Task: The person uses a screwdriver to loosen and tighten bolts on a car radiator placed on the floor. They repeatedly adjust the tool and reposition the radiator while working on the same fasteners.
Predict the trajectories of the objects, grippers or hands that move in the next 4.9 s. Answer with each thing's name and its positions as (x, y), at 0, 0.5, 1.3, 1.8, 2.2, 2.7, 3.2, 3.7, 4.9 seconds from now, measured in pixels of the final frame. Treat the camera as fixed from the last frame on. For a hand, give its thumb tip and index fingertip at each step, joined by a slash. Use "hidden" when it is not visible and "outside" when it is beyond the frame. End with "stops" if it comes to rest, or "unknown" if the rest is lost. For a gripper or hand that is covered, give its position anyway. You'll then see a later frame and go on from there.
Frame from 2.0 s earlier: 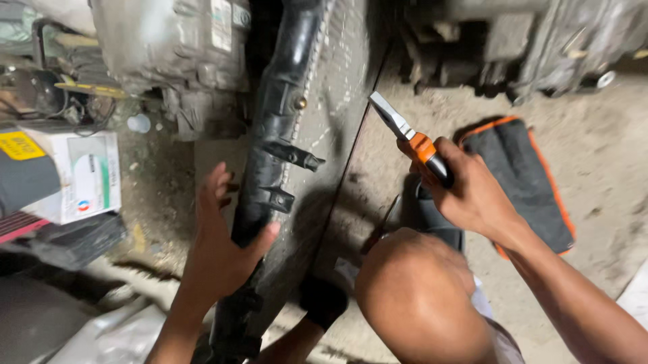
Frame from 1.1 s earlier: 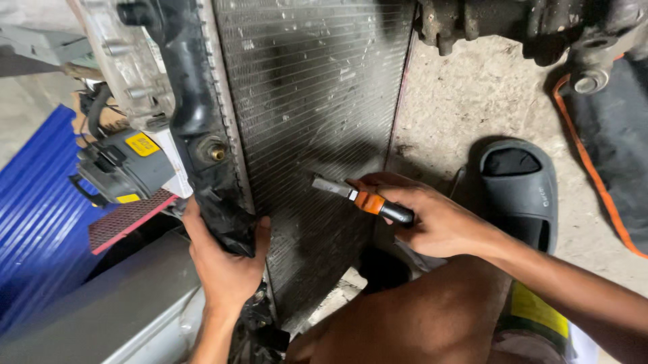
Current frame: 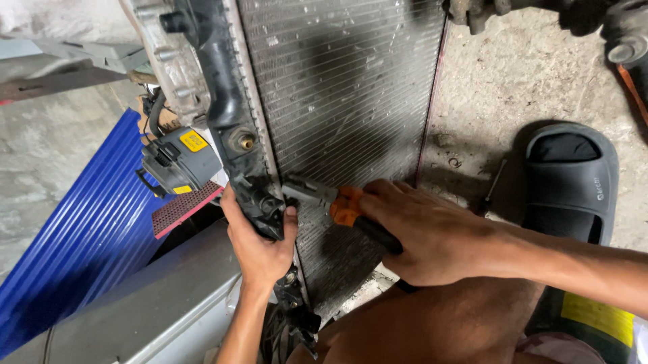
car radiator with black plastic tank: (314, 136) (311, 137) (298, 124) (298, 123) (302, 119) (305, 115) (310, 121) (351, 127) (383, 95)
orange and black locking pliers: (344, 209) (336, 232) (319, 230) (322, 228) (324, 228) (335, 218) (346, 133) (400, 88) outside
left hand: (289, 209)/(236, 174) (285, 214)/(234, 176) (278, 212)/(226, 176) (281, 209)/(231, 172) (283, 208)/(233, 171) (288, 201)/(235, 170) (299, 194)/(245, 164) (351, 190)/(294, 145) (374, 223)/(332, 194)
right hand: (388, 258)/(349, 198) (389, 290)/(337, 210) (362, 292)/(337, 234) (360, 290)/(341, 239) (364, 293)/(349, 250) (370, 284)/(346, 229) (370, 218)/(350, 149) (429, 181)/(406, 148) outside

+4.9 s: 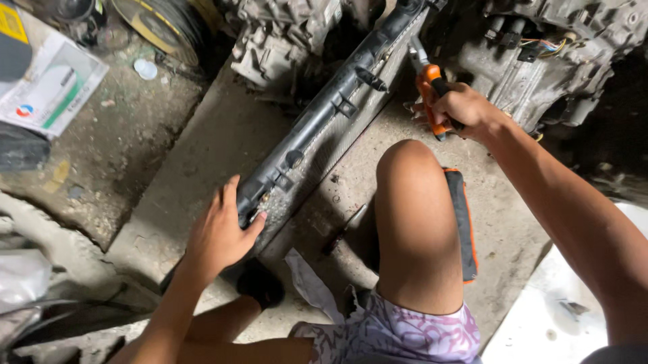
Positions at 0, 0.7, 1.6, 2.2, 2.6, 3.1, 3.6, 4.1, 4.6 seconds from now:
car radiator with black plastic tank: (319, 131) (342, 112) (342, 125) (331, 132) (330, 137) stops
orange and black locking pliers: (430, 83) (410, 183) (343, 227) (355, 223) (352, 230) (326, 218) (336, 216) stops
left hand: (261, 216)/(233, 176) (272, 221)/(245, 186) (280, 224)/(256, 195) (282, 239)/(251, 175) (266, 228)/(254, 195) (266, 221)/(246, 195) (273, 227)/(256, 208) stops
right hand: (432, 116)/(420, 102) (420, 233)/(404, 220) (362, 265)/(342, 251) (369, 261)/(354, 248) (358, 249)/(344, 235) (313, 227)/(309, 223) (313, 221)/(304, 208) (312, 222)/(306, 216) (312, 222)/(308, 213)

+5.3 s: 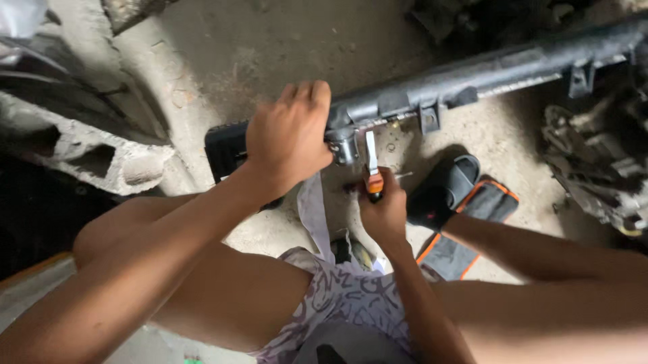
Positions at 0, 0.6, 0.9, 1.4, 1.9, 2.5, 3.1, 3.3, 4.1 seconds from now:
car radiator with black plastic tank: (451, 89) (459, 83) (462, 82) (461, 83) (460, 83) (459, 86) (457, 91) stops
orange and black locking pliers: (374, 178) (414, 174) (413, 172) (413, 170) (397, 181) (361, 182) (358, 180) (356, 180) (356, 191)
left hand: (316, 139)/(317, 105) (318, 135)/(317, 86) (319, 137)/(319, 86) (319, 138)/(319, 86) (315, 141)/(316, 91) (314, 142)/(314, 102) (313, 143)/(312, 110) (312, 149)/(313, 112) (316, 143)/(318, 113)
right hand: (361, 188)/(369, 173) (400, 218)/(401, 195) (397, 217)/(398, 175) (397, 222)/(396, 179) (383, 231)/(379, 189) (360, 218)/(350, 198) (357, 201)/(361, 162) (354, 202)/(353, 165) (347, 216)/(346, 186)

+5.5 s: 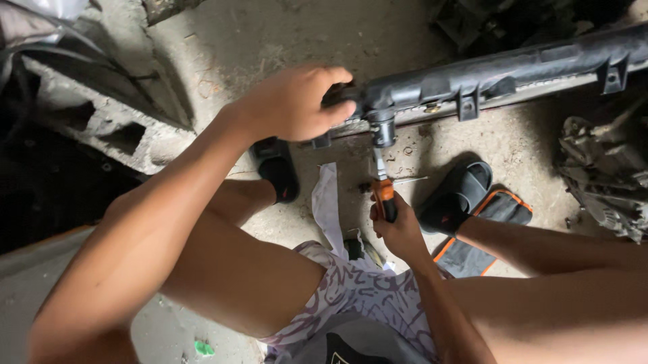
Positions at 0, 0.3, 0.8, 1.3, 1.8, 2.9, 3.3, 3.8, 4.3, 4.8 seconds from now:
car radiator with black plastic tank: (486, 86) (485, 82) (481, 78) (472, 83) stops
orange and black locking pliers: (384, 189) (384, 183) (352, 178) (344, 174) (341, 174) (334, 174) (337, 173) (342, 181) (347, 180) (351, 178)
left hand: (349, 110)/(346, 86) (345, 89)/(320, 92) (336, 101)/(309, 113) (331, 88)/(307, 113) (331, 91)/(306, 113) (328, 88)/(303, 111) (329, 92)/(307, 110) (332, 91)/(310, 102) stops
right hand: (375, 220)/(372, 197) (382, 220)/(379, 197) (348, 216)/(344, 189) (337, 208)/(333, 174) (336, 200)/(330, 167) (326, 200)/(330, 166) (325, 194)/(321, 161) (332, 215)/(331, 194) (339, 217)/(335, 184) (343, 211)/(340, 176)

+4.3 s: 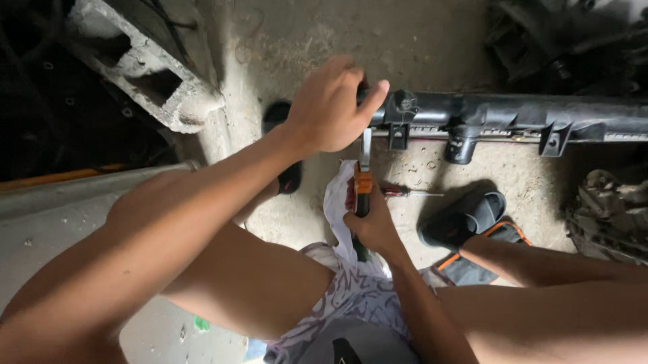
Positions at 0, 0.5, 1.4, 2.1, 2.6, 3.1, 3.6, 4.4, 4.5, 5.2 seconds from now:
car radiator with black plastic tank: (532, 116) (528, 116) (527, 118) (530, 116) (525, 118) (524, 118) (522, 118) (516, 119) (516, 117) (546, 120)
orange and black locking pliers: (363, 181) (368, 180) (363, 183) (358, 178) (357, 178) (353, 182) (350, 175) (343, 188) (343, 183) (360, 182)
left hand: (385, 87)/(354, 101) (385, 87)/(356, 96) (384, 92)/(355, 93) (386, 83)/(354, 93) (385, 87)/(353, 97) (381, 90)/(349, 99) (381, 89)/(352, 95) (374, 89)/(344, 103) (375, 89)/(344, 104) (527, 355)/(571, 342)
right hand: (348, 217)/(350, 182) (352, 211)/(357, 176) (341, 215)/(347, 188) (342, 213)/(344, 172) (343, 214)/(347, 167) (341, 218)/(346, 172) (337, 201)/(348, 154) (328, 218)/(331, 191) (327, 215)/(331, 185) (347, 209)/(353, 183)

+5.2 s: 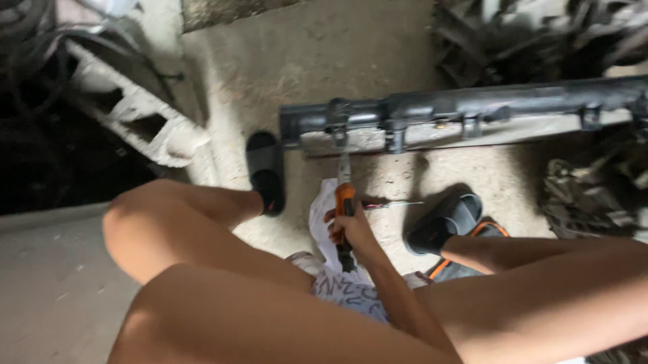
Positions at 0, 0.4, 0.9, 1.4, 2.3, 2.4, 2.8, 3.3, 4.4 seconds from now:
orange and black locking pliers: (345, 197) (332, 195) (341, 195) (346, 185) (341, 184) (341, 186) (343, 184) (345, 190) (340, 193)
left hand: (505, 334)/(542, 316) outside/(540, 356) (473, 314)/(477, 271) (351, 198)/(335, 174) (351, 194)/(339, 172) (354, 197)/(340, 176) (356, 193)/(344, 174) (367, 207)/(350, 178) (355, 204)/(346, 182)
right hand: (334, 224)/(339, 200) (319, 223)/(316, 194) (334, 225)/(336, 182) (335, 210)/(336, 185) (329, 206)/(333, 189) (328, 205)/(338, 189) (333, 217)/(337, 189) (332, 220)/(337, 197) (329, 229)/(333, 195)

